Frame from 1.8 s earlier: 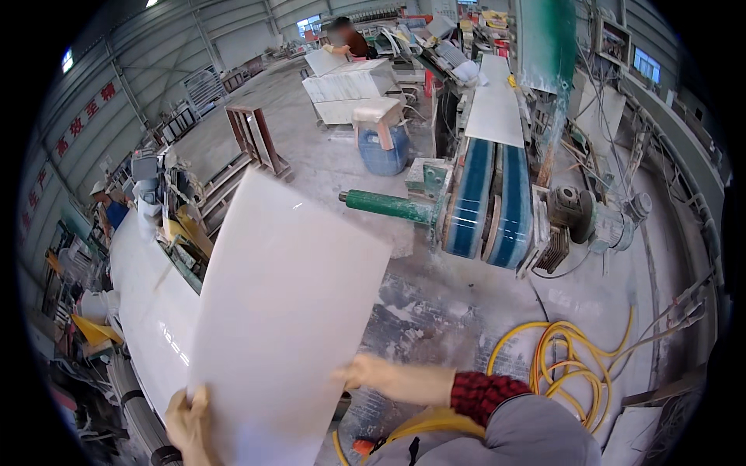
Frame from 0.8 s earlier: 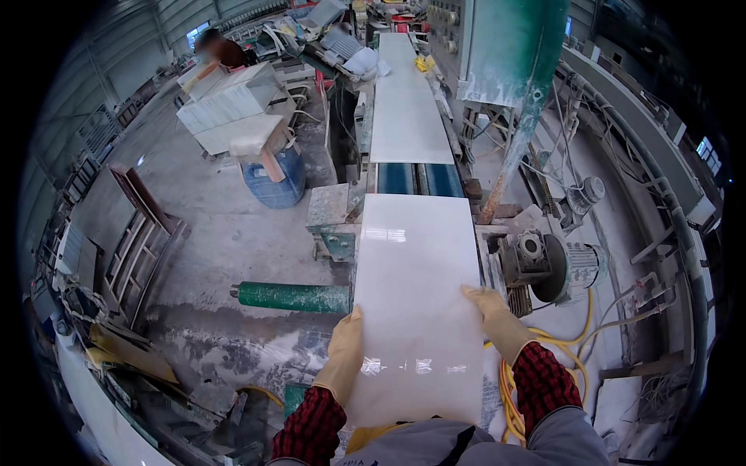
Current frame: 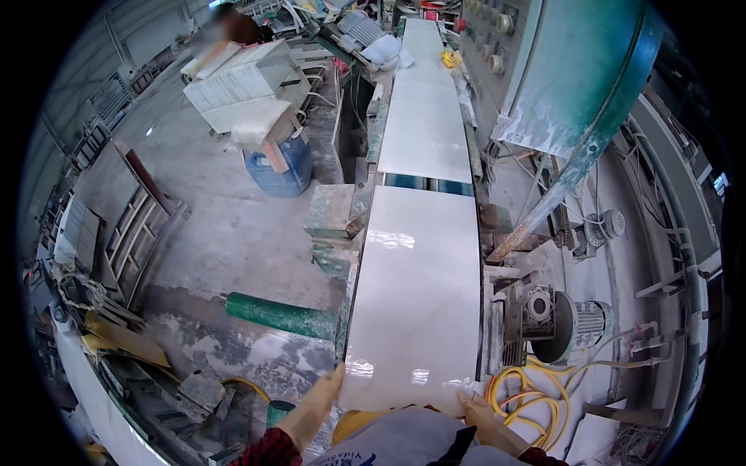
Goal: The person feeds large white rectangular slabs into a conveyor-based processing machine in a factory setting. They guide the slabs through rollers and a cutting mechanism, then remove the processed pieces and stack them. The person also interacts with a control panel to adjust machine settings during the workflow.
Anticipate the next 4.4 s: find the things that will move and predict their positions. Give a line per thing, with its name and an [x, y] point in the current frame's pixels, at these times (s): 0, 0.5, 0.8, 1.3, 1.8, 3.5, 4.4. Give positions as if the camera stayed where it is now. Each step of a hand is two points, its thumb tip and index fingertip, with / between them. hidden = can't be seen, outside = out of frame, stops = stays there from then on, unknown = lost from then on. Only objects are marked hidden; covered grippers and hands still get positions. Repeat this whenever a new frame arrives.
large white rectangular slab: [417, 289] [419, 270] [422, 261] [423, 251] [417, 259] [408, 264] [389, 254]
left hand: [342, 364]/[346, 368] [344, 349]/[358, 363] [346, 344]/[359, 359] [355, 341]/[362, 355] [354, 341]/[348, 346] [236, 414]/[240, 411] outside
right hand: [460, 392]/[452, 391] [461, 367]/[452, 368] [463, 361]/[453, 364] [467, 381]/[466, 372] [479, 356]/[458, 374] [403, 344]/[400, 321] [415, 339]/[413, 311]

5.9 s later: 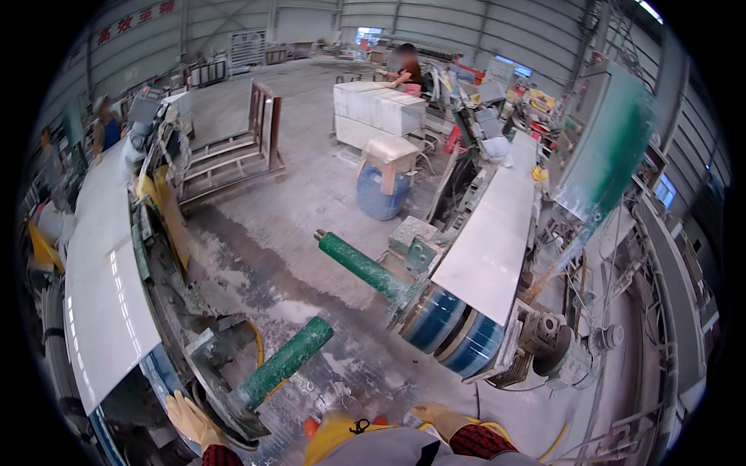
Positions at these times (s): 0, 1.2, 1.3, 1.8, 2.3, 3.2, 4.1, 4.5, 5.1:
left hand: [185, 401]/[175, 392] [177, 416]/[172, 403] [170, 430]/[163, 419] outside [122, 448]/[115, 437] [117, 429]/[111, 419] [116, 432]/[112, 423] [120, 438]/[114, 427] [122, 439]/[115, 428]
right hand: [407, 412]/[410, 408] [343, 433]/[345, 430] [341, 430]/[344, 426] [314, 452]/[318, 451] [313, 455]/[318, 448] [176, 398]/[169, 386] [177, 401]/[170, 390] [178, 404]/[170, 393] [180, 405]/[173, 395]

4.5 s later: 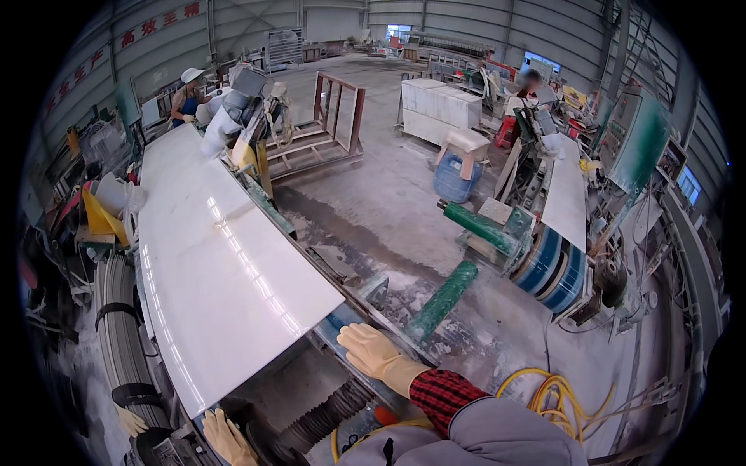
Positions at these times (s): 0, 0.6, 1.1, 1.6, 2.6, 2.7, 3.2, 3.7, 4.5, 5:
left hand: [226, 424]/[216, 413] [229, 426]/[219, 414] [231, 428]/[221, 417] [233, 429]/[223, 419] [239, 432]/[228, 421] [239, 433]/[229, 422] [242, 437]/[232, 426] [226, 431]/[214, 419] [212, 425]/[203, 414] [214, 429]/[202, 417]
right hand: [350, 353]/[343, 342] [353, 354]/[346, 344] [354, 356]/[348, 346] [356, 357]/[350, 347] [352, 342]/[349, 334] [342, 332]/[339, 323] stops

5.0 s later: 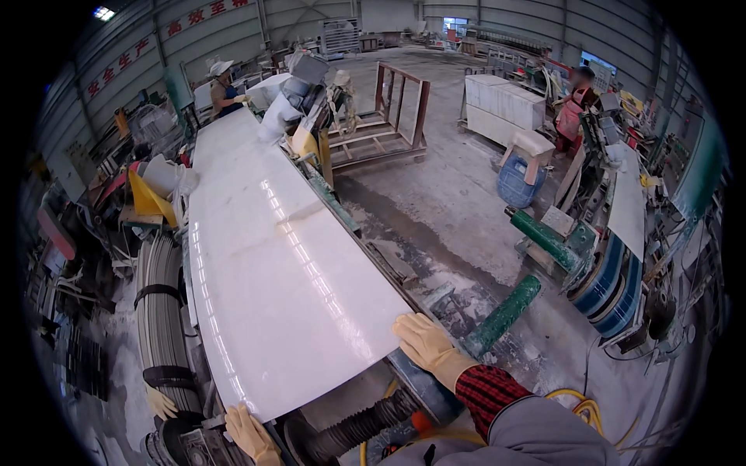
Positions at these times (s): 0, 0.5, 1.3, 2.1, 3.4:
right hand: [402, 342]/[398, 330] [405, 342]/[401, 333] [408, 346]/[404, 336] [410, 348]/[406, 339] [415, 352]/[411, 342]

